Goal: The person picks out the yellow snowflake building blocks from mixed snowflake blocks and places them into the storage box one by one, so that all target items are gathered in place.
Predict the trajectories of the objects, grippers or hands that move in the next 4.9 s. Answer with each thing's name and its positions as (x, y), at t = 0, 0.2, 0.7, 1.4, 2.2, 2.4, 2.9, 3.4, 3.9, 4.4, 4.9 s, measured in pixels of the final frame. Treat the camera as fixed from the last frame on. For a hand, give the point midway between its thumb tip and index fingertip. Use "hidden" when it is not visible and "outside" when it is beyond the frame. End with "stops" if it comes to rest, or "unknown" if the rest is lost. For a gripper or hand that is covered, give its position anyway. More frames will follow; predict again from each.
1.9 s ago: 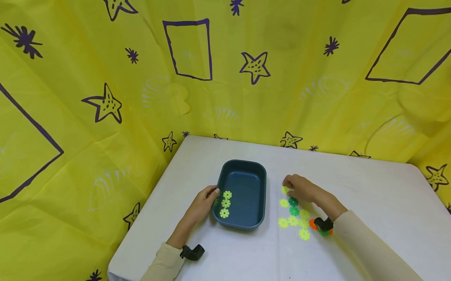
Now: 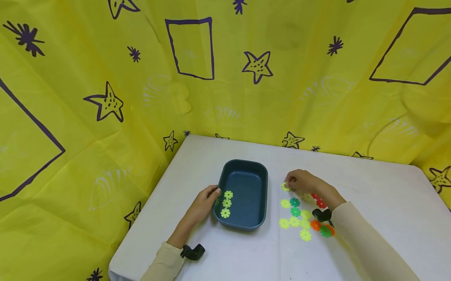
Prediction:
yellow snowflake block: (285, 187) (287, 182) (283, 164) (263, 164) (240, 175) (237, 178) (231, 183) (230, 184) stops
right hand: (290, 187) (292, 182) (287, 165) (267, 165) (244, 174) (241, 178) (235, 182) (235, 184) (234, 186) (234, 185) (249, 169)

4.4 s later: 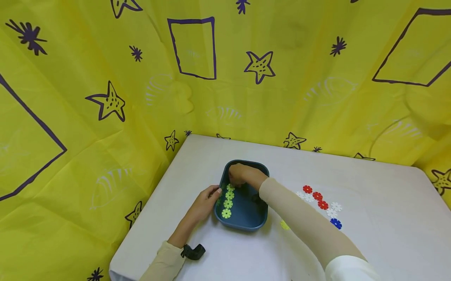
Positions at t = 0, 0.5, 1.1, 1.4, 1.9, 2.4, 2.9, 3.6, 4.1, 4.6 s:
yellow snowflake block: (308, 216) (308, 216) (308, 216) (308, 216) (308, 213) (309, 211) (310, 212) (311, 210) (301, 198) (279, 189)
right hand: (235, 186) (250, 170) (298, 191) (311, 210) (311, 214) (313, 214) (314, 213) (317, 210) (306, 198) (285, 190)

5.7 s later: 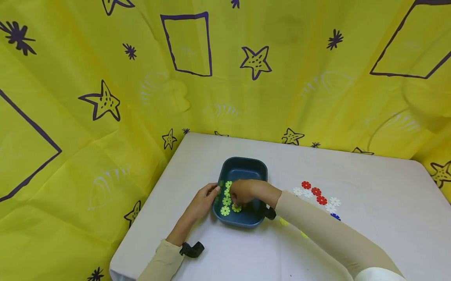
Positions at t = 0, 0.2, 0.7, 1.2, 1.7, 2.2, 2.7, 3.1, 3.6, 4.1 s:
yellow snowflake block: (237, 207) (236, 209) (236, 210) (235, 214) stops
right hand: (239, 207) (239, 209) (241, 210) (240, 213) (240, 215) (251, 195) (294, 197) (311, 217) stops

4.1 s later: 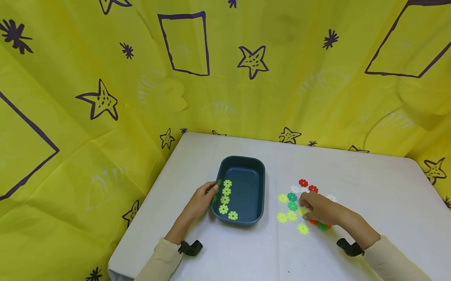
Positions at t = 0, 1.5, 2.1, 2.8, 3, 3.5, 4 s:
yellow snowflake block: (304, 212) (304, 210) (295, 188) (256, 179) (249, 183) (238, 195) (234, 202)
right hand: (306, 214) (310, 210) (300, 190) (261, 179) (253, 183) (240, 196) (239, 201)

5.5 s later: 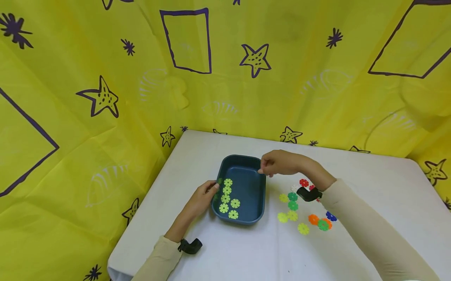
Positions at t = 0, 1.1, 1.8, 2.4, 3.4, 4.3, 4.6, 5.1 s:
yellow snowflake block: (284, 197) (284, 197) (284, 195) (284, 195) (275, 172) (238, 188) (237, 190) (237, 192)
right hand: (266, 174) (287, 200) (286, 199) (287, 196) (278, 174) (239, 188) (239, 191) (240, 192)

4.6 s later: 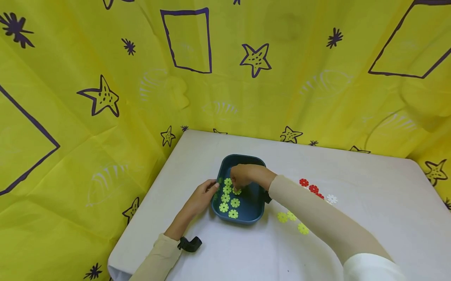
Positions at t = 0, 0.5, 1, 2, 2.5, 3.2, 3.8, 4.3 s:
right hand: (239, 191) (240, 192) (240, 192) (272, 176) (301, 203) (306, 232) stops

